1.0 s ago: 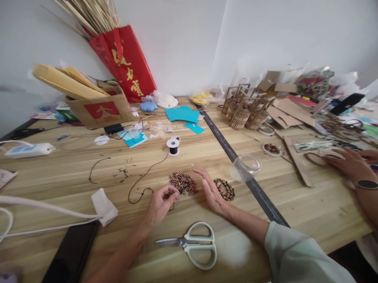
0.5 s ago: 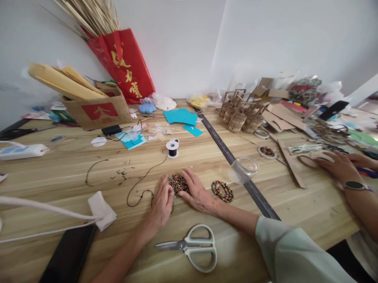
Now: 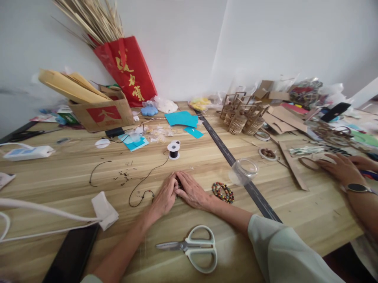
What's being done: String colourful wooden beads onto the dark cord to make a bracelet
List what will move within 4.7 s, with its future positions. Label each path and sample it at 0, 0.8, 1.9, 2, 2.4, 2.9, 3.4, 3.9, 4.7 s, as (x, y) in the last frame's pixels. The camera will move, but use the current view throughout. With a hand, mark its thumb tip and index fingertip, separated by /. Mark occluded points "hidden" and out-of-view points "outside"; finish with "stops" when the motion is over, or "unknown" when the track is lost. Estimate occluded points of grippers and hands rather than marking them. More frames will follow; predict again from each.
small wooden bead: hidden hidden hidden hidden hidden (190, 195) (184, 196) (183, 199) (183, 200)
left hand: (176, 188)/(180, 186) (171, 178)/(171, 183) (184, 203)/(183, 208) (184, 202)/(182, 206) (185, 201)/(183, 205) (185, 204)/(185, 208) (183, 197)/(180, 198) (183, 201)/(181, 204) (183, 202)/(180, 206)
right hand: (174, 192)/(175, 174) (185, 174)/(178, 172) (195, 196)/(195, 200) (194, 197)/(194, 200) (190, 198)/(191, 202) (192, 195)/(190, 198) (186, 198)/(185, 199) (186, 200)/(185, 201) (184, 201)/(185, 203)

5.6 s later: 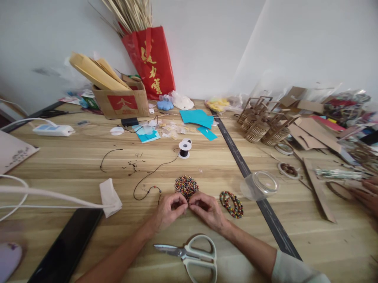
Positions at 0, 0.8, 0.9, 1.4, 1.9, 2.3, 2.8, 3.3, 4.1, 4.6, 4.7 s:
small wooden bead: (188, 204) (189, 207) (189, 207) (174, 214) hidden hidden hidden hidden hidden hidden hidden
left hand: (189, 206)/(186, 209) (189, 208)/(188, 210) (189, 208)/(188, 211) (182, 198)/(186, 202) (190, 211)/(188, 213) (190, 204)/(186, 204) (191, 203)/(186, 203) (190, 206)/(186, 207) (190, 208)/(186, 210) stops
right hand: (190, 206)/(189, 207) (191, 209)/(191, 212) (191, 210)/(190, 212) (197, 215)/(194, 217) (196, 211)/(194, 213) (205, 193)/(204, 195) (203, 198)/(202, 200) (202, 200)/(200, 203) (193, 208)/(193, 209) stops

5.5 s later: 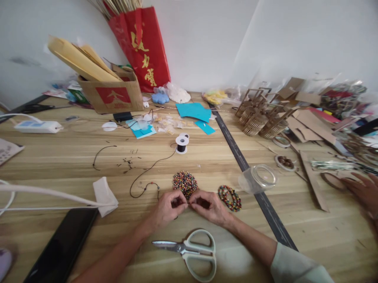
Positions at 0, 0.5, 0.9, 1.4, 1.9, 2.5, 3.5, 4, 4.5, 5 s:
right hand: (191, 205)/(190, 206) (190, 206)/(189, 206) (191, 205)/(189, 206) (191, 206)/(191, 207) (196, 208)/(193, 211) (194, 211)/(192, 212) (203, 191)/(200, 191) (193, 203)/(192, 204) (191, 203)/(189, 204) (191, 204)/(189, 205)

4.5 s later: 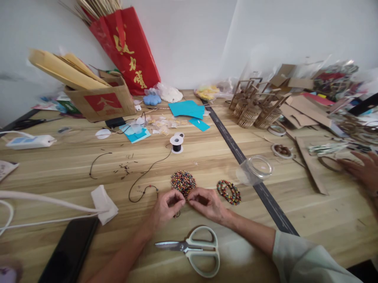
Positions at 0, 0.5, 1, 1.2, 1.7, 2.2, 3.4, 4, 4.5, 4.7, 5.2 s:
small wooden bead: (187, 199) (186, 199) (186, 199) (186, 200) (186, 200) (187, 201) (178, 212) hidden hidden hidden hidden
left hand: (185, 202)/(182, 205) (185, 202)/(183, 205) (185, 202)/(182, 205) (186, 203)/(183, 205) (187, 203)/(183, 206) (186, 203)/(185, 205) (182, 200)/(185, 197) (188, 208)/(186, 207) (187, 204)/(185, 207) (185, 202)/(183, 204) (184, 198)/(182, 200)
right hand: (189, 202)/(188, 203) (189, 203)/(188, 204) (189, 203)/(188, 204) (189, 202)/(188, 204) (188, 204)/(187, 205) (188, 203)/(187, 204) (192, 206)/(188, 207) (191, 207)/(188, 206) (193, 202)/(191, 205) (199, 188)/(199, 193) (198, 192)/(196, 195)

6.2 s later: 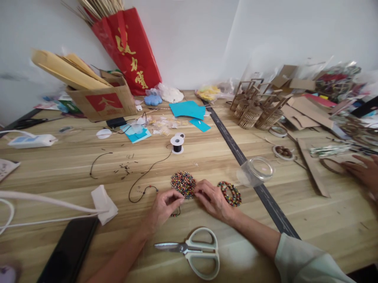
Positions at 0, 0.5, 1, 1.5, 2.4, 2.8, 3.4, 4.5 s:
small wooden bead: (194, 193) (188, 199) (188, 201) (188, 201) (189, 204) (188, 204) hidden hidden
left hand: (185, 200)/(183, 203) (186, 202)/(185, 205) (185, 204)/(185, 208) (184, 204)/(184, 208) (187, 205)/(187, 208) (187, 205)/(187, 208) (190, 210)/(189, 205) (186, 202)/(183, 205)
right hand: (197, 194)/(193, 195) (191, 203)/(191, 203) (190, 204)/(190, 205) (191, 204)/(190, 205) (189, 207)/(190, 206) (190, 207)/(190, 207) (190, 208)/(191, 210) (197, 196)/(196, 199)

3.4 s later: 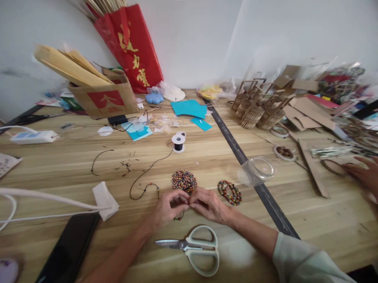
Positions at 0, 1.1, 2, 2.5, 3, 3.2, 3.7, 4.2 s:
left hand: (191, 208)/(189, 203) (186, 199)/(184, 203) (186, 200)/(184, 204) stops
right hand: (191, 206)/(191, 208) (197, 194)/(196, 197) (193, 202)/(192, 203) (192, 202)/(190, 203) (191, 202)/(190, 204) stops

